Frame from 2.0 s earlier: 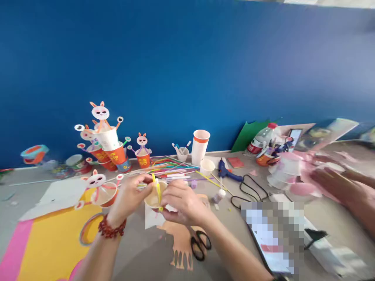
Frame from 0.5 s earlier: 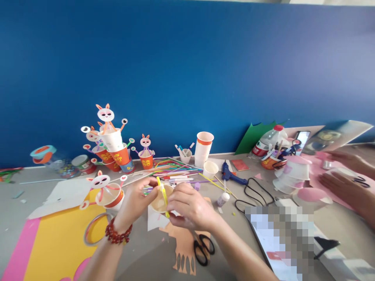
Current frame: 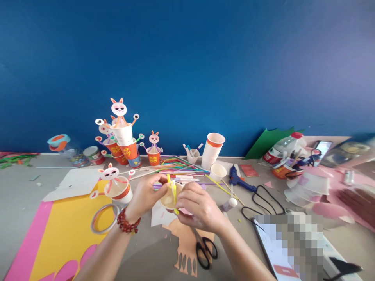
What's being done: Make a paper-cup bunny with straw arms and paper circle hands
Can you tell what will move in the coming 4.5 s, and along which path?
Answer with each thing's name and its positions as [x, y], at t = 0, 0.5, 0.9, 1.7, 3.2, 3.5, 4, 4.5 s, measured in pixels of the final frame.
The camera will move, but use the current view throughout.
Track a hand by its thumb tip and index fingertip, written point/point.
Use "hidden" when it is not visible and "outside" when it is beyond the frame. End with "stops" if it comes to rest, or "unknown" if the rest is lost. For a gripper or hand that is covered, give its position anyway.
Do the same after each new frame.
red paper cup with yellow straws: [171, 198] [171, 197] [172, 195] [175, 206] [151, 217] [147, 221] [152, 222] [147, 222]
left hand: [168, 182]/[170, 182] [168, 181]/[170, 178] [179, 213]/[176, 172] [164, 199]/[184, 185] [151, 206]/[154, 196] [146, 211]/[141, 198] [145, 213]/[139, 196] [141, 219]/[141, 208]
right hand: [180, 206]/[177, 210] [182, 205]/[178, 208] [183, 204]/[183, 201] [197, 194]/[198, 183] [205, 175]/[209, 156] [203, 192]/[201, 178] [200, 211]/[193, 205] [198, 203]/[193, 203]

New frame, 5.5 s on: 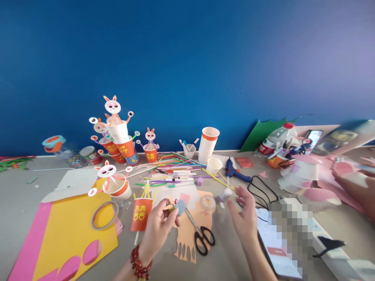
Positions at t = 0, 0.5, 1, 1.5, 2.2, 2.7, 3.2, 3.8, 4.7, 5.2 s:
paper bunny face cutout: [178, 206] [174, 207] [171, 204] [176, 201] [174, 204] [175, 204] [172, 205] [171, 204] [171, 205] [173, 210]
purple and white glue stick: [226, 194] [199, 219] [191, 222] [189, 221] [186, 221] [186, 226] [198, 221] [199, 218] [226, 191] [223, 193]
left hand: [179, 210]/[177, 213] [176, 207]/[173, 211] [172, 214]/[178, 204] [173, 212]/[174, 203] [169, 215]/[170, 210] [170, 215]/[170, 210] [166, 213]/[165, 208] [165, 214]/[166, 209] [168, 207]/[172, 205] [170, 209]/[177, 210]
right hand: [228, 199]/[235, 189] [201, 223]/[197, 210] [187, 224]/[187, 215] [185, 219]/[184, 211] [182, 218]/[181, 215] [183, 224]/[180, 221] [191, 215]/[192, 210] [192, 214]/[193, 208] [228, 192]/[226, 189] [221, 197]/[233, 185]

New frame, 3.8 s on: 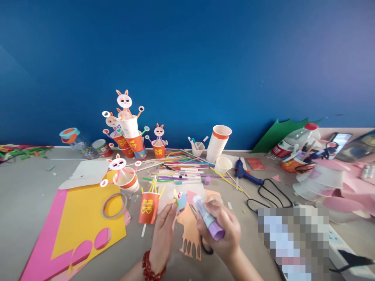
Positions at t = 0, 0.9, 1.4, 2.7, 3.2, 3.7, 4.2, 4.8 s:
paper bunny face cutout: [180, 201] [182, 203] [186, 207] [184, 200] [178, 194] [179, 199] [181, 201] [184, 201]
purple and white glue stick: [209, 218] [237, 193] [232, 194] [232, 193] [232, 193] [232, 193] [233, 193] [201, 221]
left hand: [172, 210]/[172, 205] [176, 203]/[179, 202] [178, 206]/[185, 208] [179, 205]/[182, 203] [174, 203]/[172, 199] [174, 202]/[176, 200] [175, 204]/[177, 203] [182, 209]/[185, 194]
right hand: [200, 213]/[202, 208] [238, 194]/[236, 190] [230, 198]/[243, 187] [196, 218]/[186, 206] [188, 220]/[179, 201] [210, 211]/[208, 217] [230, 195]/[231, 190] [199, 221]/[196, 210]

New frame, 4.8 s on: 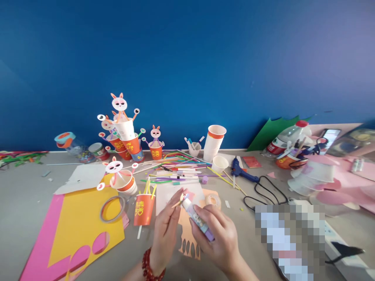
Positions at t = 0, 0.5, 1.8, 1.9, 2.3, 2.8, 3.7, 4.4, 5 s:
red paper cup with yellow straws: [144, 210] [144, 210] [144, 210] [144, 210] [144, 210] [144, 210] [144, 210] [156, 214] [165, 217]
paper bunny face cutout: [181, 200] [183, 199] [186, 205] [187, 207] [191, 203] [189, 207] [190, 204] [186, 203] [183, 185]
purple and white glue stick: [197, 219] [200, 213] [228, 187] stops
left hand: [180, 209]/[183, 194] [179, 206]/[184, 194] [181, 203]/[187, 205] [180, 204]/[187, 206] [179, 210]/[179, 211] [181, 208]/[180, 210] [144, 206]/[139, 206] unknown
right hand: [197, 219]/[193, 209] [198, 212]/[196, 203] [199, 214]/[197, 214] [192, 211]/[192, 217] [201, 215]/[196, 218] [200, 219]/[193, 221] [199, 200]/[202, 207] [195, 201]/[196, 208] [192, 187]/[193, 192]

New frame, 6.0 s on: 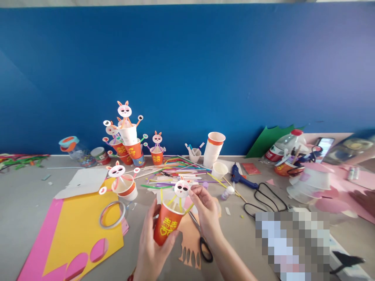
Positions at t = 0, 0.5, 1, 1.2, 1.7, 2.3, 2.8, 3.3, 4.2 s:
right hand: [192, 191]/[193, 197] [190, 192]/[191, 197] [187, 192]/[191, 197] [187, 191]/[191, 196] [184, 191]/[191, 182] stops

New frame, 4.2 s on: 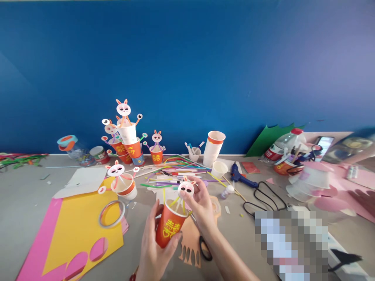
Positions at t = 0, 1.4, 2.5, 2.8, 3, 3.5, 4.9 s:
paper bunny face cutout: [186, 190] [186, 190] [185, 189] [186, 189] [186, 189] [186, 189] [176, 183]
right hand: [183, 191]/[188, 179] [184, 191]/[190, 178] [183, 192]/[188, 179] [183, 191]/[189, 179] [183, 191]/[189, 178] [184, 190]/[189, 178] [191, 209]/[190, 193]

